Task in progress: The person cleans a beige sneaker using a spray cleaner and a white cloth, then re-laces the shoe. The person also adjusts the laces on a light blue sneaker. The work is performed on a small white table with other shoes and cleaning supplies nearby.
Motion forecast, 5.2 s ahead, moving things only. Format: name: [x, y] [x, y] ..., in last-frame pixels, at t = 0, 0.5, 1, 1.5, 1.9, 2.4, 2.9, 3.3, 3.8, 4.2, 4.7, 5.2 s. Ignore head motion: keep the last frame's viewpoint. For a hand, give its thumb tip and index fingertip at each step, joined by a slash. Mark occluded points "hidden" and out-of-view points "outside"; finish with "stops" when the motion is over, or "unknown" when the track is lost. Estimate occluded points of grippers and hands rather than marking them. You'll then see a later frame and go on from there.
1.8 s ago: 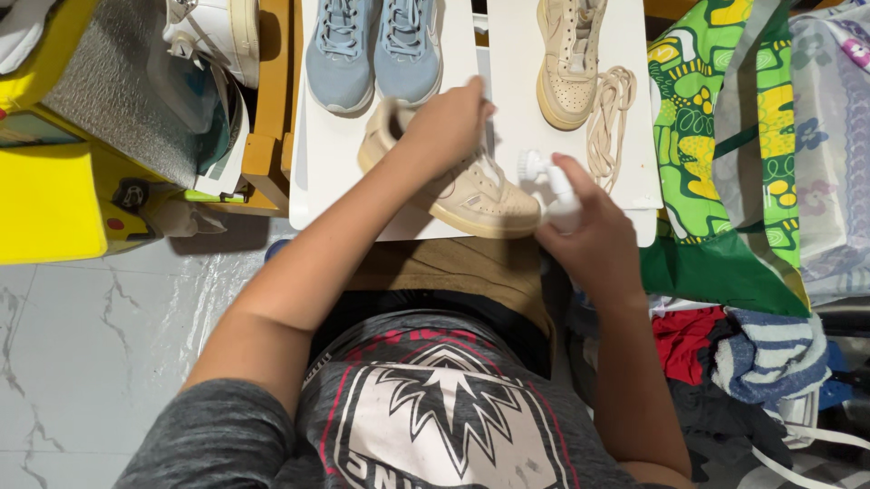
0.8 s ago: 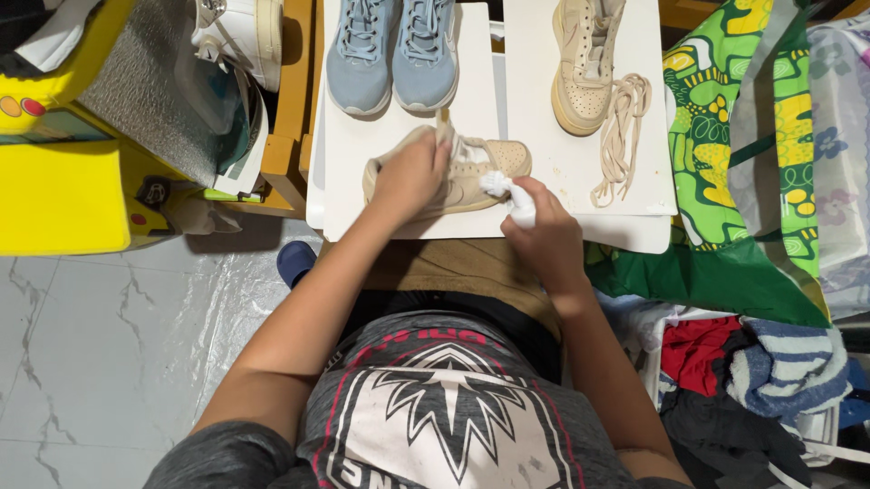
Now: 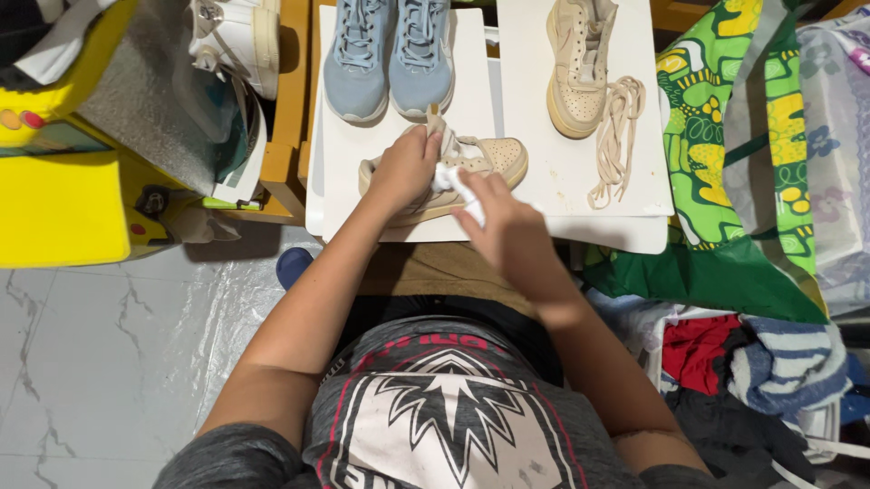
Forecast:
white cleaner bottle with brush head: [473, 208] [524, 198] [506, 208] [526, 193] [531, 173] [523, 207] [523, 213] [538, 185] [532, 158] [531, 194] [503, 196] [519, 177]
left hand: [440, 133]/[429, 148] [440, 137]/[429, 151] [444, 146]/[433, 158] [457, 156]/[443, 169] [460, 189]/[451, 175] [461, 198]/[449, 178] [461, 194]/[450, 172] [459, 199]/[447, 176] [462, 204]/[447, 182] [446, 164]/[438, 159] [427, 130]/[426, 135] [428, 130]/[426, 141]
right hand: [470, 207]/[477, 168] [497, 207]/[509, 173] [492, 205]/[501, 171] [515, 195]/[523, 160] [517, 180]/[527, 148] [506, 211]/[516, 175] [511, 219]/[522, 185] [519, 190]/[529, 156] [517, 167]/[526, 137] [513, 204]/[521, 170] [496, 201]/[504, 166] [497, 187]/[504, 149]

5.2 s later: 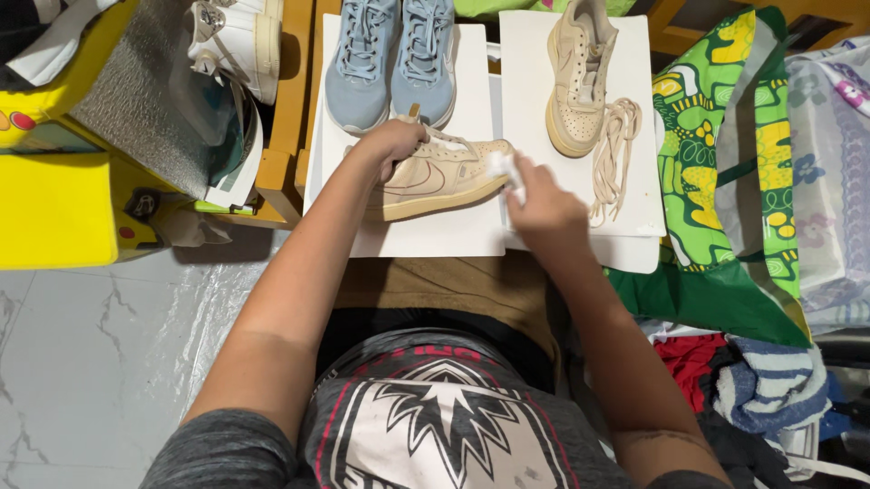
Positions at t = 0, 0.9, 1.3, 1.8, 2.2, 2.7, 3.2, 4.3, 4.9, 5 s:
white cleaner bottle with brush head: [518, 187] [465, 183] [464, 174] [473, 167] [480, 210] [509, 181] [499, 193] [517, 193] [510, 222] [509, 219]
left hand: [426, 137]/[424, 148] [428, 130]/[433, 143] [429, 127]/[434, 140] [419, 101]/[438, 131] [414, 99]/[436, 131] [418, 105]/[432, 137] [419, 106]/[429, 133] [421, 119]/[427, 143] [408, 194]/[394, 180] [390, 213]/[382, 177]
right hand: [496, 196]/[504, 159] [444, 199]/[451, 155] [450, 184]/[457, 144] [460, 176]/[462, 138] [474, 213]/[474, 174] [498, 194]/[510, 155] [497, 197]/[502, 157] [507, 193]/[513, 154] [487, 223]/[508, 159] [489, 220]/[506, 162]

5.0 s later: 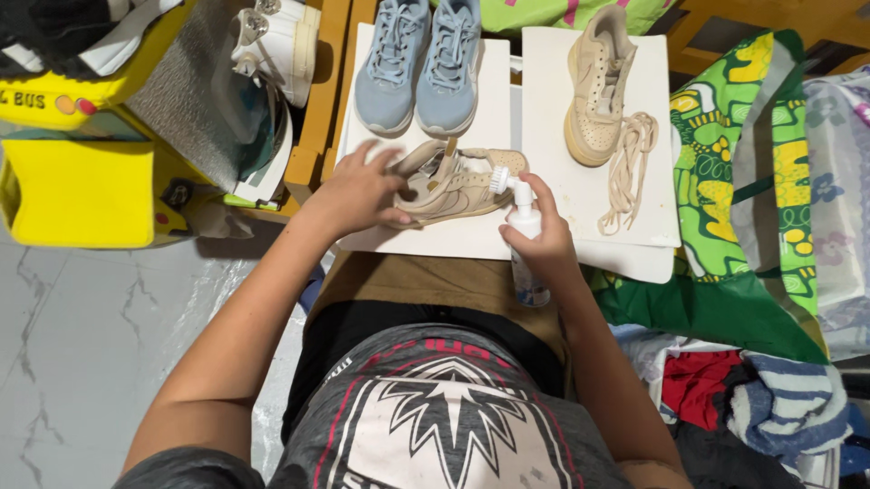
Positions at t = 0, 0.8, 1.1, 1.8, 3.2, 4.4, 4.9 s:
white cleaner bottle with brush head: [525, 230] [512, 215] [507, 211] [475, 206] [509, 204] [531, 166] [505, 200]
left hand: [410, 220]/[404, 186] [403, 158]/[391, 167] [406, 165]/[394, 173] [407, 166]/[397, 175] [397, 169]/[390, 182] [394, 176]/[385, 189] [413, 188]/[398, 191]
right hand: [505, 230]/[523, 176] [496, 221]/[505, 178] [493, 219]/[501, 173] [459, 217]/[458, 179] [481, 215]/[493, 185] [510, 175]/[518, 141] [493, 209]/[498, 174]

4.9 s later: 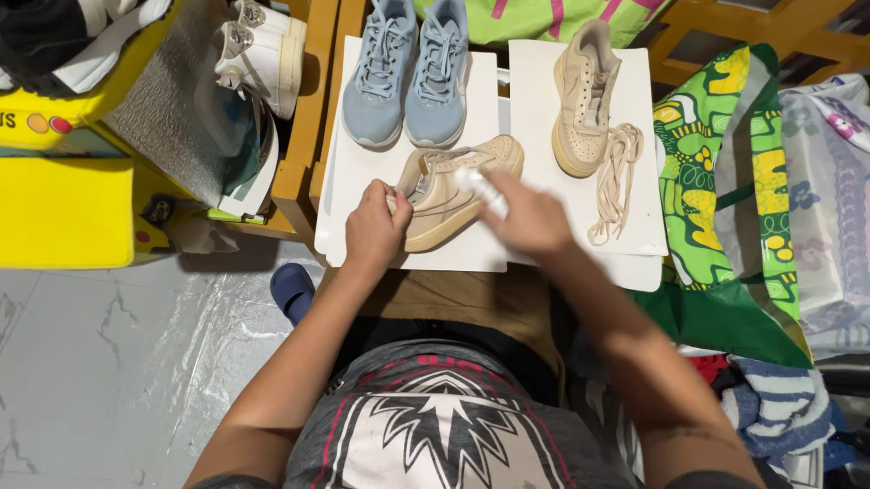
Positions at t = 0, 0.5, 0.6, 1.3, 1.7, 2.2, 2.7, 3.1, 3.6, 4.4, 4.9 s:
beige sneaker: [453, 189] [457, 189] [454, 192] [465, 202] [456, 206] [431, 187] [429, 187] [427, 186] [428, 181] [437, 161] [427, 166]
white cleaner bottle with brush head: [496, 204] [496, 219] [501, 212] [525, 252] [586, 247] [549, 234] [535, 225] [530, 222] [516, 235] [516, 221] [526, 213]
left hand: [403, 194]/[389, 198] [412, 201]/[397, 200] [415, 204]/[398, 198] [421, 248]/[431, 221] [533, 223]/[503, 204] [497, 142]/[480, 186] [480, 115]/[482, 174] [473, 113]/[477, 173] [468, 105]/[478, 148] [474, 111]/[479, 123] [470, 114]/[478, 121]
right hand: [485, 213]/[488, 178] [475, 221]/[483, 185] [477, 216]/[487, 180] [525, 225]/[533, 186] [556, 247]/[595, 183] [535, 238]/[550, 187] [520, 232]/[532, 181] [517, 231]/[528, 182] [502, 236]/[505, 182] [509, 220]/[528, 169] [507, 217]/[532, 163]

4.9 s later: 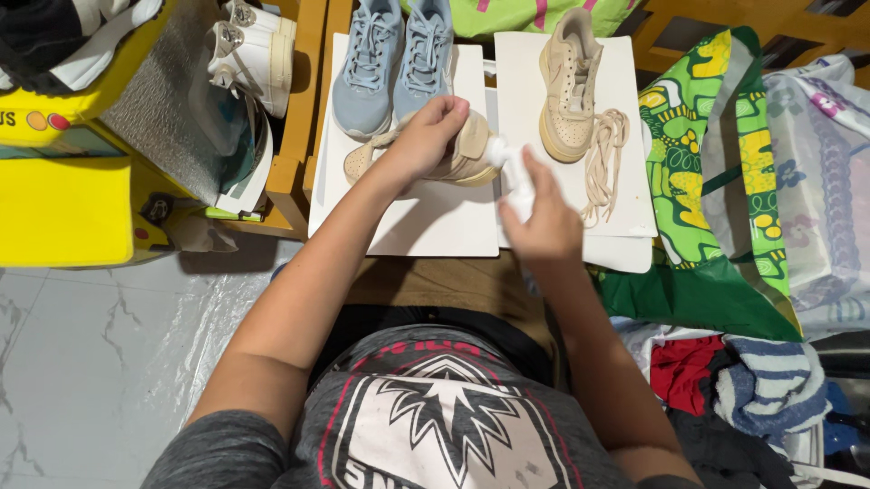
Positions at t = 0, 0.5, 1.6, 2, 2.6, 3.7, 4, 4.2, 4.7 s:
beige sneaker: [424, 156] [428, 176] [434, 182] [447, 182] [446, 174] [445, 177] [443, 175] [444, 175] [449, 170]
white cleaner bottle with brush head: [521, 200] [523, 203] [520, 227] [527, 219] [518, 201] [512, 167] [501, 158] [491, 184] [509, 189]
left hand: [465, 104]/[473, 112] [465, 116]/[475, 123] [451, 188]/[450, 158] [467, 154]/[446, 154] [458, 138]/[440, 143] [456, 137]/[439, 142] [452, 133]/[439, 137] [448, 133]/[438, 136] [443, 129]/[436, 130]
right hand: [502, 204]/[526, 150] [509, 204]/[526, 150] [506, 231]/[515, 180] [513, 222]/[525, 170] [502, 203]/[512, 159] [488, 184]/[497, 142] [488, 176]/[493, 133] [483, 186]/[486, 142] [491, 197]/[500, 163]

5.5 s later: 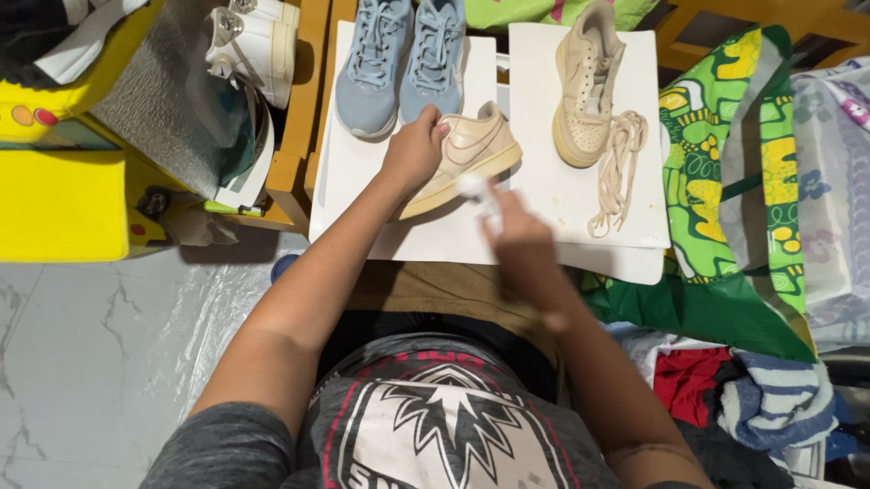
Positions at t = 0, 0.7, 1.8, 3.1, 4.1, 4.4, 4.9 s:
white cleaner bottle with brush head: [492, 213] [535, 168] [486, 204] [530, 176] [521, 170] [542, 193] [555, 180]
left hand: [444, 121]/[437, 121] [446, 122]/[437, 123] [444, 123]/[434, 121] [453, 126]/[442, 125] [452, 127]/[442, 127] [449, 128]/[439, 127] [455, 135]/[444, 134]
right hand: [488, 209]/[497, 172] [521, 181]/[530, 143] [473, 209]/[479, 167] [517, 180]/[531, 141] [507, 176]/[522, 132] [524, 195]/[538, 157] [538, 173]/[560, 142]

